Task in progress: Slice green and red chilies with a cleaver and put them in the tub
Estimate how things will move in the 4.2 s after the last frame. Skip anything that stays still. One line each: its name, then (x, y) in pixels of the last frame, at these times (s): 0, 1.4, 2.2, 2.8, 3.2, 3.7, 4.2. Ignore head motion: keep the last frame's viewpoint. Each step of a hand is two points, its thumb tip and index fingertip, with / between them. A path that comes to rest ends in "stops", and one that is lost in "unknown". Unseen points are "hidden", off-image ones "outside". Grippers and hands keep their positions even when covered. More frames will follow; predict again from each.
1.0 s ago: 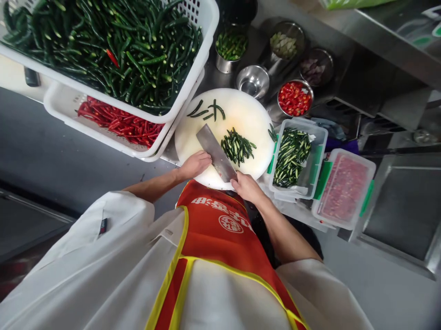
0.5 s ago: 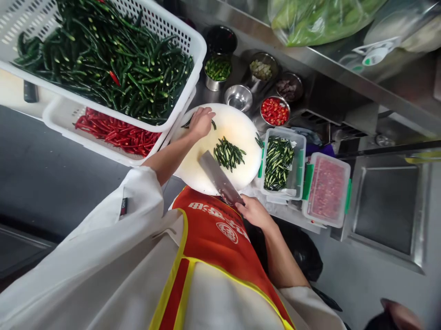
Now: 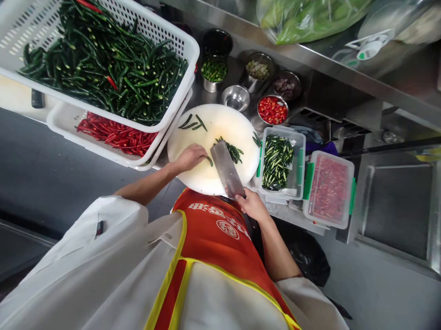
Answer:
steel cleaver: (228, 171) (217, 161) (230, 169) (228, 169) (219, 173) (222, 174) (225, 161)
green chili pepper: (208, 159) (206, 170) hidden hidden hidden hidden hidden
long green chili pepper: (201, 122) (201, 122) (211, 147) (205, 157) (207, 169) (205, 167) hidden
left hand: (206, 156)/(207, 157) (208, 172)/(207, 171) (210, 150)/(211, 152) (201, 156)/(202, 157) (203, 168)/(206, 168) (204, 167)/(206, 168) (198, 148)/(201, 148)
right hand: (237, 195)/(237, 196) (229, 183)/(230, 186) (240, 194)/(241, 197) (239, 194)/(239, 197) (236, 195)/(237, 198) (237, 197)/(236, 198) (234, 187)/(234, 191)

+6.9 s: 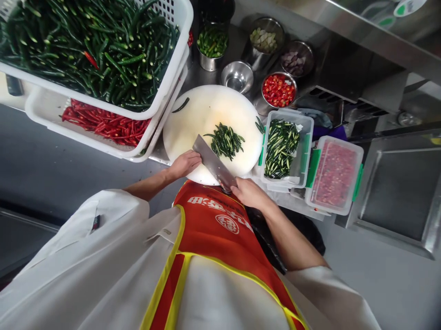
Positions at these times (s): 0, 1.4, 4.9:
steel cleaver: (215, 163) (217, 158) (235, 145)
curved green chili pepper: (182, 105) (203, 158) hidden
right hand: (231, 186)/(232, 188) (234, 182)/(233, 184) (238, 171)/(236, 171)

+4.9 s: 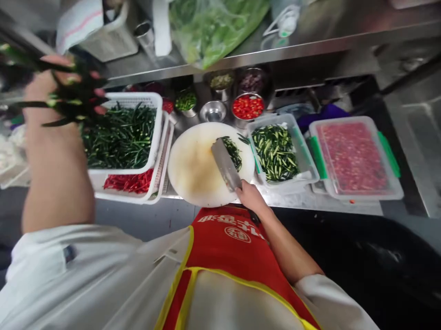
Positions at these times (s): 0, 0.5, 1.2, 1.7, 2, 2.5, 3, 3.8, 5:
steel cleaver: (227, 165) (228, 166) (226, 169) (229, 178) (231, 183) (226, 175) (233, 178) (222, 177) (225, 187)
handful of whole green chilies: (72, 96) (195, 155) (188, 156) stops
green chili pepper: hidden hidden (204, 166) (215, 174) (216, 176) (216, 178) (217, 179) (216, 180) hidden
left hand: (71, 65)/(77, 59) (198, 154)/(197, 147) (203, 164)/(205, 165) (214, 176)/(216, 178) (215, 178)/(218, 180) (213, 178)/(216, 179) (214, 178)/(216, 179) (216, 181)/(218, 181) (209, 185)/(212, 186)
right hand: (238, 187)/(238, 187) (238, 190)/(238, 191) (236, 194)/(238, 193) (242, 203)/(242, 202) (251, 207)/(252, 207) (241, 198)/(243, 200) (249, 201)/(251, 204) (240, 200)/(242, 201) (242, 204)/(244, 206)

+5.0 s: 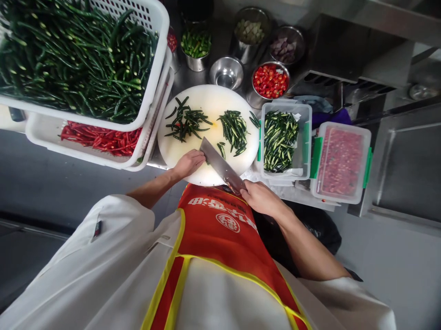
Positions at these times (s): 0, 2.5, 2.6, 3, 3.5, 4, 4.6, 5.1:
steel cleaver: (223, 167) hidden (227, 162) (227, 173) (229, 161) (222, 164) (227, 154) (226, 161)
green chili pepper: hidden hidden hidden (200, 128) (210, 160) (208, 161) (206, 158) hidden
left hand: (204, 161)/(206, 162) (206, 161)/(212, 164) (207, 162)/(211, 164) (195, 132)/(200, 133) (207, 160)/(207, 159) (207, 159)/(208, 160) (206, 148)/(208, 151) (207, 121)/(208, 120)

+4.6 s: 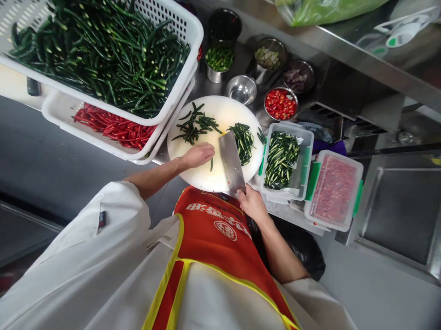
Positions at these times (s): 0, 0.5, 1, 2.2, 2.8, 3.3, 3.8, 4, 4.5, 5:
steel cleaver: (232, 163) (231, 169) (223, 171) (237, 167) (231, 173) (229, 160) (235, 165) (232, 172) (231, 161) (235, 168)
green chili pepper: hidden (217, 123) (209, 166) hidden hidden hidden hidden hidden hidden hidden
green chili pepper: hidden hidden hidden (220, 156) (216, 166) (217, 160) hidden hidden hidden hidden
left hand: (214, 153)/(214, 157) (220, 129)/(220, 128) (208, 165)/(210, 166) (219, 154)/(220, 154) (214, 165)/(216, 166) (208, 144)/(209, 145) (217, 161)/(217, 163) (215, 165)/(216, 168) (215, 149)/(216, 151) (217, 148)/(217, 149)
right hand: (239, 190)/(237, 193) (240, 197)/(239, 202) (239, 197)/(239, 200) (243, 192)/(244, 197) (246, 200)/(246, 204) (239, 187)/(239, 191) (245, 191)/(245, 196) (248, 198)/(248, 203) (239, 186)/(239, 191) (242, 194)/(242, 199)

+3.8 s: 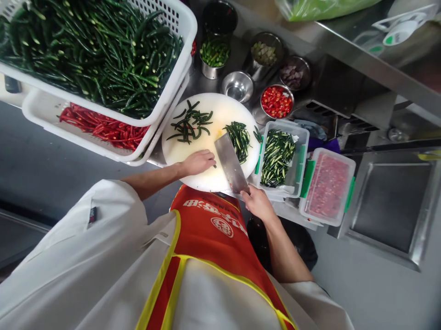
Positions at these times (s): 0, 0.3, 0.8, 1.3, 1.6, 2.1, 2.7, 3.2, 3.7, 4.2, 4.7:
steel cleaver: (232, 165) (228, 172) (227, 160) (232, 168) (227, 172) (226, 162) (227, 166) (226, 169) (221, 174) (227, 170) (221, 157)
green chili pepper: hidden hidden hidden (213, 150) (211, 161) (206, 160) (213, 165) (212, 167) hidden hidden hidden
green chili pepper: hidden hidden hidden hidden hidden hidden hidden hidden (195, 135) (213, 165) (211, 166)
left hand: (213, 161)/(213, 163) (212, 165)/(213, 168) (211, 149)/(212, 151) (213, 148)/(213, 149) (211, 163)/(212, 165) (205, 147)/(209, 148) (211, 161)/(214, 163) (211, 165)/(211, 168) (193, 132)/(197, 134) (212, 166)/(213, 168) (210, 164)/(212, 166)
right hand: (241, 191)/(242, 196) (244, 198)/(245, 203) (236, 186)/(236, 191) (239, 194)/(238, 199) (242, 199)/(242, 204) (236, 188)/(236, 192) (239, 193)/(239, 197) (238, 195)/(238, 200) (237, 199)/(239, 204) (243, 196)/(244, 202) (232, 181)/(232, 186)

